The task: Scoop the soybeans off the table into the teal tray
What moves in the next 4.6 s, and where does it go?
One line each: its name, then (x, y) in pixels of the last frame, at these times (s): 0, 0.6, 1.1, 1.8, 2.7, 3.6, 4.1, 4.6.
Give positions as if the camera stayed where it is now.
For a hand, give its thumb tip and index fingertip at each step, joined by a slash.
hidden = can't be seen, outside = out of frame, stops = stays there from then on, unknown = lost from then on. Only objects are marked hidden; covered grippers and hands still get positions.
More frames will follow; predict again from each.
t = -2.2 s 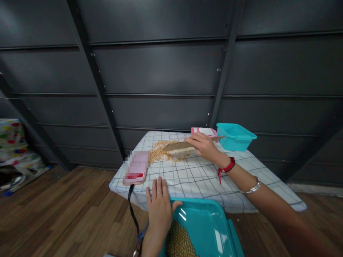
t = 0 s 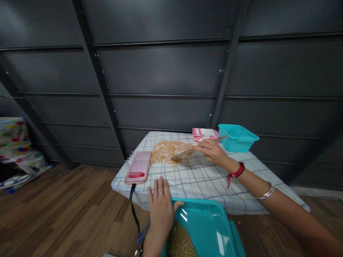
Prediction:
brown cardboard scraper: (196, 149) (201, 154) (201, 154) (201, 159) (200, 163) (200, 162) (202, 162) (205, 162)
right hand: (203, 149)/(192, 150) (208, 153)/(196, 155) (206, 154)/(194, 154) (208, 160)/(196, 160) (208, 164)/(196, 165) (208, 163)/(197, 163) (211, 163)/(198, 164) (214, 163)/(200, 164)

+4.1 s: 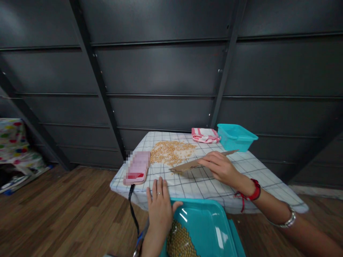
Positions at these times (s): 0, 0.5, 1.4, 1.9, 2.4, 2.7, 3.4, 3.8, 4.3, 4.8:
brown cardboard scraper: (200, 162) (203, 162) (202, 162) (201, 161) (204, 159) (204, 161) (205, 163) (207, 160) (213, 162) (221, 171)
right hand: (209, 163)/(197, 164) (212, 163)/(199, 164) (209, 162)/(199, 163) (209, 162)/(197, 163) (208, 164)/(198, 163) (207, 172)/(198, 170) (215, 168)/(201, 166) (213, 165)/(200, 163) (220, 165)/(206, 163) (224, 174)/(210, 172)

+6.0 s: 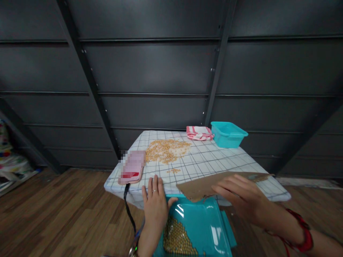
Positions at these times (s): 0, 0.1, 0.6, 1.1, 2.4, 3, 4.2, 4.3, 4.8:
brown cardboard scraper: (219, 184) (220, 188) (218, 173) (201, 164) (216, 190) (193, 151) (190, 154) stops
right hand: (225, 193)/(213, 192) (227, 200)/(214, 197) (223, 175)/(209, 174) (201, 167)/(192, 167) (231, 199)/(215, 195) (194, 152)/(185, 151) (195, 155)/(185, 154) stops

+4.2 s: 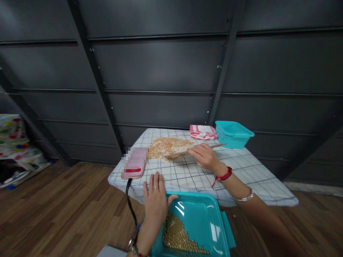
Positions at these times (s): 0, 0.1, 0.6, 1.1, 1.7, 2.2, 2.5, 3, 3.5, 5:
brown cardboard scraper: (191, 152) (191, 151) (192, 152) (190, 154) (193, 151) (198, 150) (195, 152) (197, 151) (196, 152) (205, 153)
right hand: (196, 154)/(186, 152) (197, 155)/(186, 153) (197, 155)/(186, 152) (195, 156)/(186, 155) (198, 154)/(187, 152) (202, 151)/(191, 148) (200, 153)/(189, 151) (200, 152)/(189, 149) (199, 154)/(189, 151) (208, 154)/(195, 151)

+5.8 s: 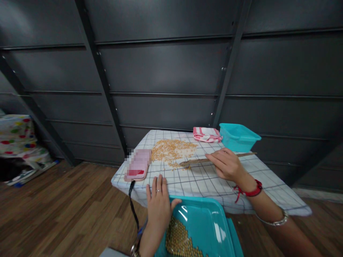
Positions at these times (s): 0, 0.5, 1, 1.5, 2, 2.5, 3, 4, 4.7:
brown cardboard scraper: (213, 160) (214, 161) (216, 162) (216, 167) (216, 167) (215, 163) (215, 162) (225, 184) (228, 196)
right hand: (218, 161)/(204, 157) (220, 162)/(205, 158) (221, 163)/(207, 158) (223, 166)/(209, 162) (221, 167)/(207, 163) (219, 164)/(206, 161) (220, 163)/(206, 159) (225, 189)/(211, 183) (241, 203)/(220, 194)

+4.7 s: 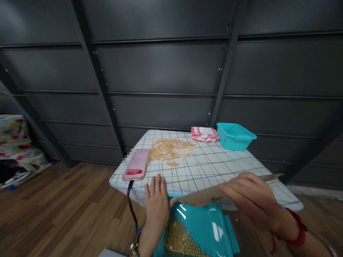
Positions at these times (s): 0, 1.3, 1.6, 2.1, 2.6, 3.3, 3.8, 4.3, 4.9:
brown cardboard scraper: (223, 191) (189, 162) (194, 166) (204, 166) (201, 162) (199, 170) (217, 187) (208, 157) (200, 157)
right hand: (236, 198)/(216, 190) (183, 164)/(175, 159) (189, 171)/(179, 166) (204, 169)/(191, 164) (198, 164)/(187, 159) (206, 175)/(194, 174) (229, 190)/(213, 188) (210, 158)/(196, 153) (203, 158)/(192, 155)

